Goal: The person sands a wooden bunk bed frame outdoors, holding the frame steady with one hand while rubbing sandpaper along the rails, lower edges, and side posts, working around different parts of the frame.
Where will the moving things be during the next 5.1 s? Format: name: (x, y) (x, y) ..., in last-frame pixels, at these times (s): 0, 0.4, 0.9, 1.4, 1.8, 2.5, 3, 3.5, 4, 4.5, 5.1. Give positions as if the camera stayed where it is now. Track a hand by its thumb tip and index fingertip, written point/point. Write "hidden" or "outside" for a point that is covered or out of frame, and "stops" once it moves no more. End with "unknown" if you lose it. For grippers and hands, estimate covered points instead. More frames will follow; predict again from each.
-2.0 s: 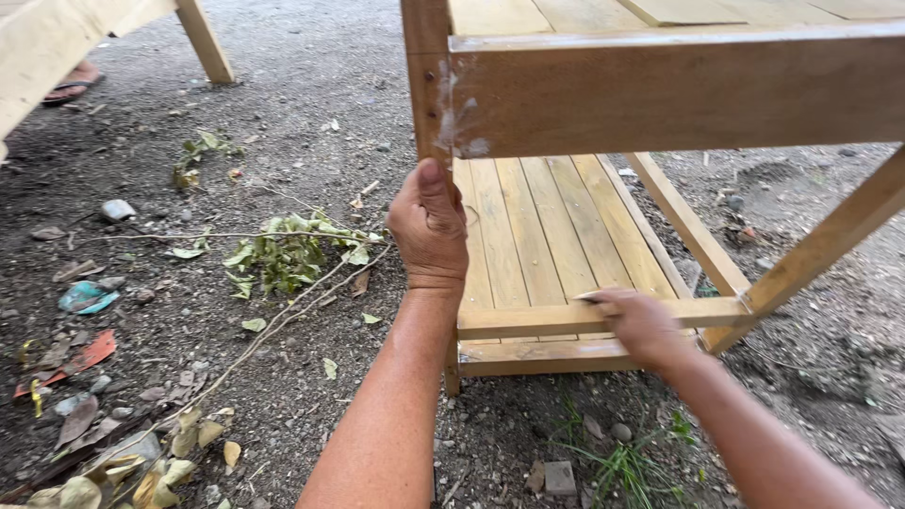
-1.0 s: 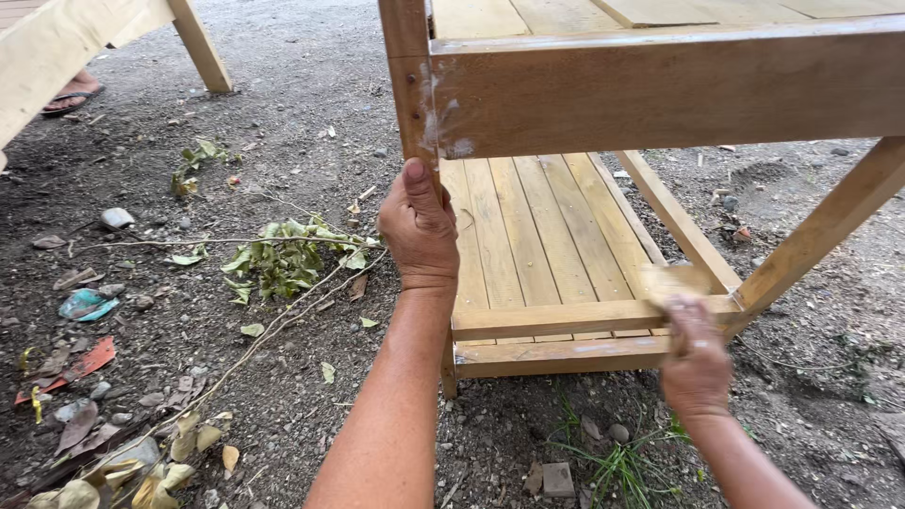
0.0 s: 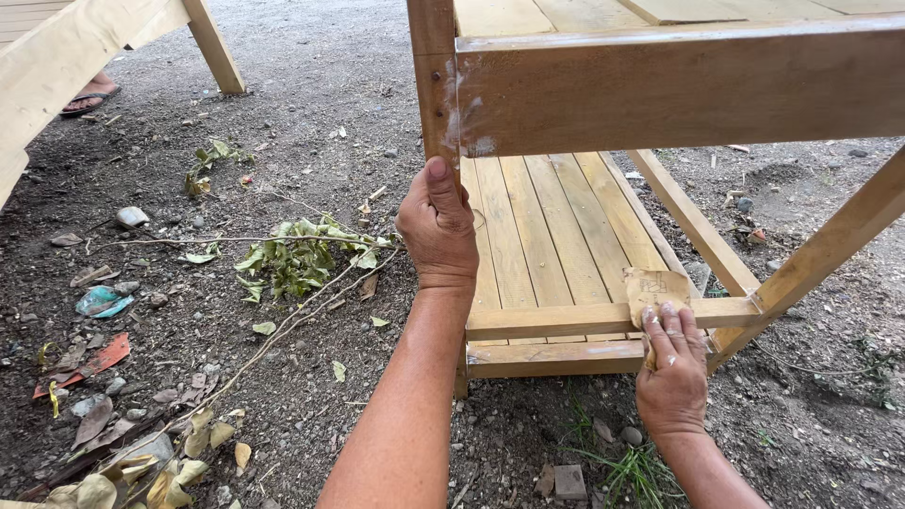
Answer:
folded piece of tan sandpaper: (659, 297) (539, 297) (551, 290) (548, 297) (596, 289) (683, 288) (689, 284) (573, 290) (527, 290) (506, 293) (540, 290)
left hand: (435, 160)/(462, 197) (441, 159)/(465, 197) (442, 155)/(468, 191) (442, 158)/(467, 192) (444, 158)/(469, 191) (449, 159)/(472, 191) stops
right hand: (642, 333)/(639, 306) (552, 339)/(535, 317) (565, 331)/(551, 311) (564, 341)/(548, 318) (596, 329)/(592, 310) (693, 327)/(677, 302) (676, 310)/(670, 299) (591, 331)/(570, 310) (555, 332)/(527, 313) (521, 337)/(502, 313) (553, 335)/(531, 307)

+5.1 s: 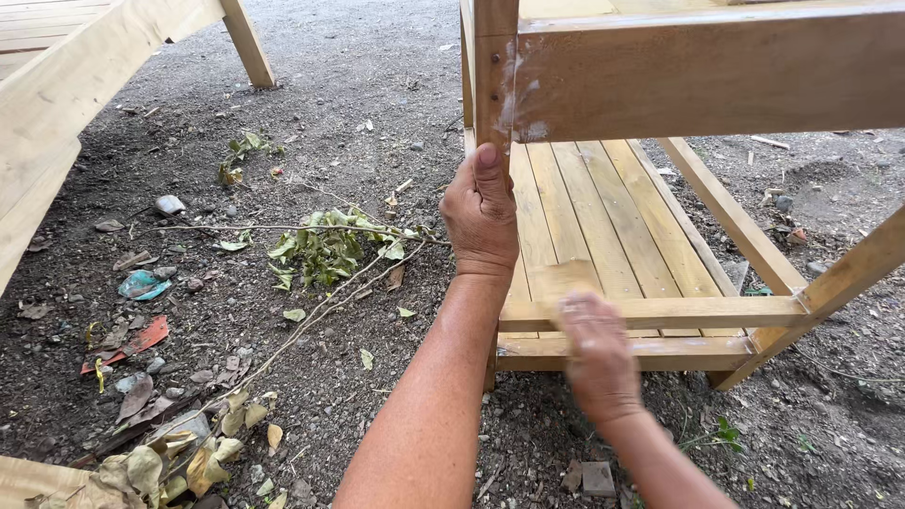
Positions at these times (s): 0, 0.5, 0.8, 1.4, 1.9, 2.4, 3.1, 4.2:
folded piece of tan sandpaper: (567, 286) (604, 286) (634, 285) (685, 296) (633, 336) (572, 341) (586, 336) (726, 329)
right hand: (580, 332)/(557, 303) (612, 331)/(594, 306) (616, 331)/(609, 321) (629, 312)/(653, 292) (618, 374)/(616, 356) (573, 370)/(571, 353) (604, 363)/(607, 351) (718, 314)/(719, 312)

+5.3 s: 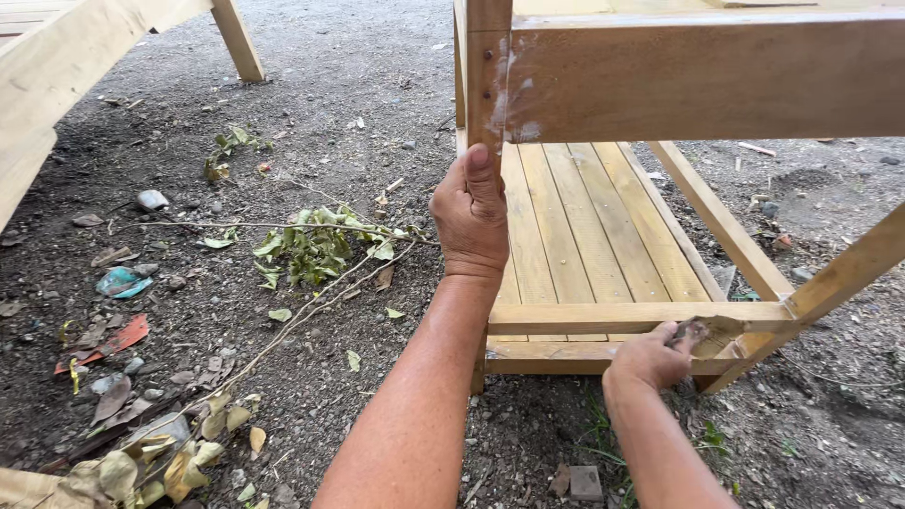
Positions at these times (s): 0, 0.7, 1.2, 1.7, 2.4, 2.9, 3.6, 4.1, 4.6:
folded piece of tan sandpaper: (710, 335) (733, 316) (639, 315) (629, 316) (618, 310) (578, 349) (629, 347) (624, 355) (623, 352)
right hand: (684, 320)/(699, 316) (705, 316)/(720, 313) (604, 315)/(614, 313) (593, 311)/(602, 313) (584, 311)/(591, 314) (583, 362)/(588, 355) (622, 364)/(614, 344) (620, 374)/(606, 347) (662, 383)/(643, 358)

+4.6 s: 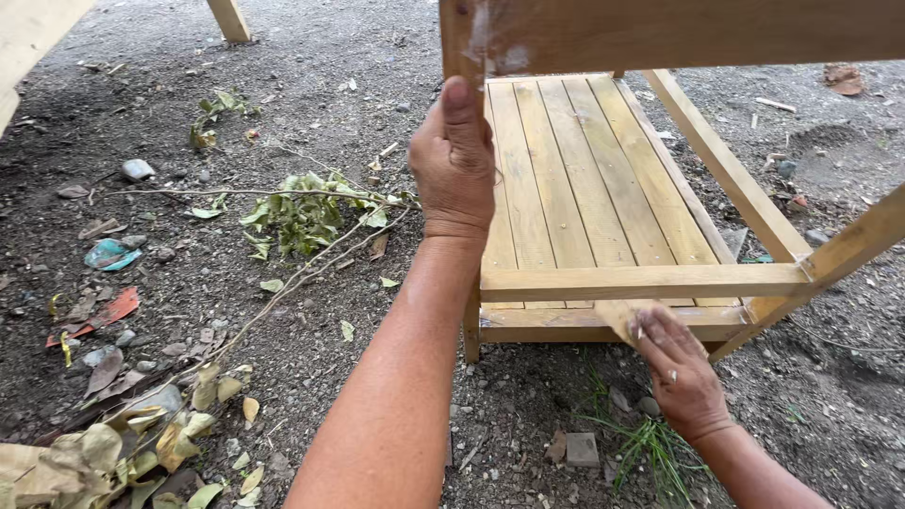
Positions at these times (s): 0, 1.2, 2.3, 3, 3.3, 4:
folded piece of tan sandpaper: (626, 320) (615, 325) (522, 323) (674, 322) (501, 359) (543, 348)
left hand: (457, 87)/(482, 142) (415, 211)/(437, 212) (468, 268)/(458, 256) (476, 270)/(466, 259) (479, 269)/(469, 258) (485, 270)/(472, 260)
right hand: (666, 351)/(647, 325) (596, 342)/(596, 323) (514, 358)/(498, 333) (675, 340)/(675, 321) (542, 331)/(533, 327) (573, 321)/(560, 321)

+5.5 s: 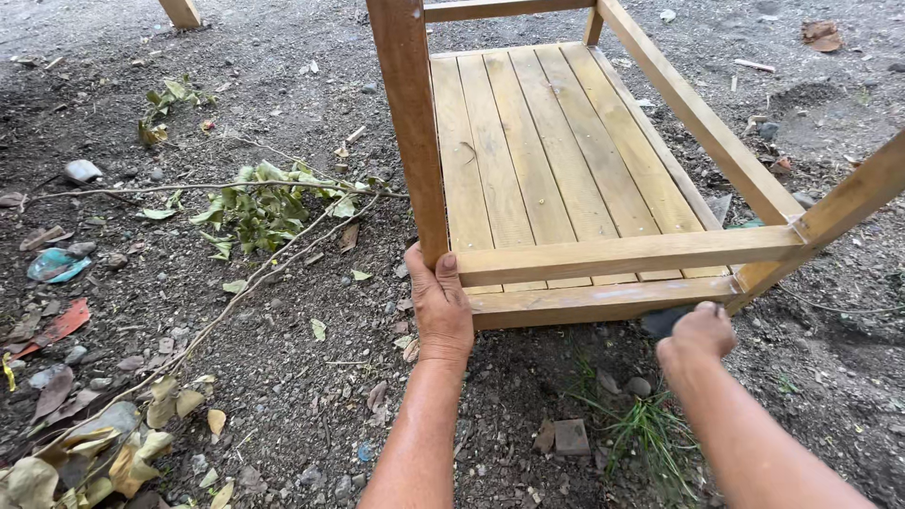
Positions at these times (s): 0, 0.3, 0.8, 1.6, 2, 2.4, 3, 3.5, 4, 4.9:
folded piece of tan sandpaper: (667, 321) (603, 330) (669, 319) (607, 323) (598, 323) (592, 332) (537, 328) (556, 327) (574, 325) (592, 318)
left hand: (449, 252)/(437, 240) (446, 253)/(435, 242) (446, 254)/(436, 244) (453, 253)/(444, 244) (462, 252)/(448, 244) (464, 251)/(452, 241) (466, 247)/(453, 239) (467, 246)/(455, 242) (462, 248)/(452, 242) (446, 251)/(437, 243)
right hand: (706, 302)/(697, 295) (641, 311)/(638, 306) (665, 308)/(662, 305) (608, 315)/(594, 303) (635, 305)/(630, 296) (629, 311)/(620, 303) (565, 306)/(557, 302) (577, 303)/(571, 301) (597, 301)/(594, 299) (616, 290)/(615, 292)

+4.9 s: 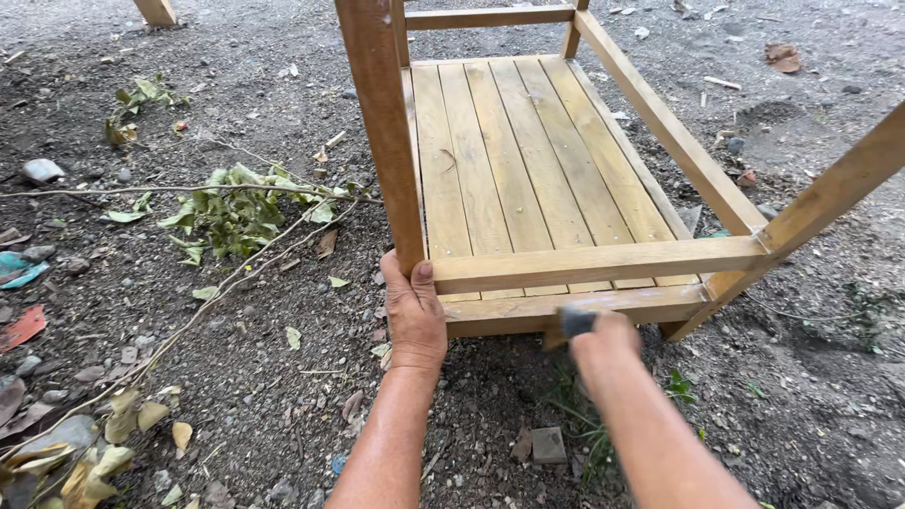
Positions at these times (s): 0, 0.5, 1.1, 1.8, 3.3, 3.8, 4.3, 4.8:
folded piece of tan sandpaper: (570, 325) (584, 326) (539, 325) (525, 307) (639, 299) (597, 302) (609, 305) (699, 305)
left hand: (426, 259)/(417, 251) (424, 262)/(415, 251) (427, 262)/(416, 250) (432, 261)/(423, 253) (497, 302)/(473, 259) (531, 293)/(515, 255) stops
right hand: (593, 298)/(592, 300) (638, 304)/(644, 308) (545, 300)/(558, 298) (495, 315)/(501, 306) (614, 315)/(636, 293) (613, 333)/(596, 295) (631, 342)/(603, 303) (696, 348)/(690, 303)

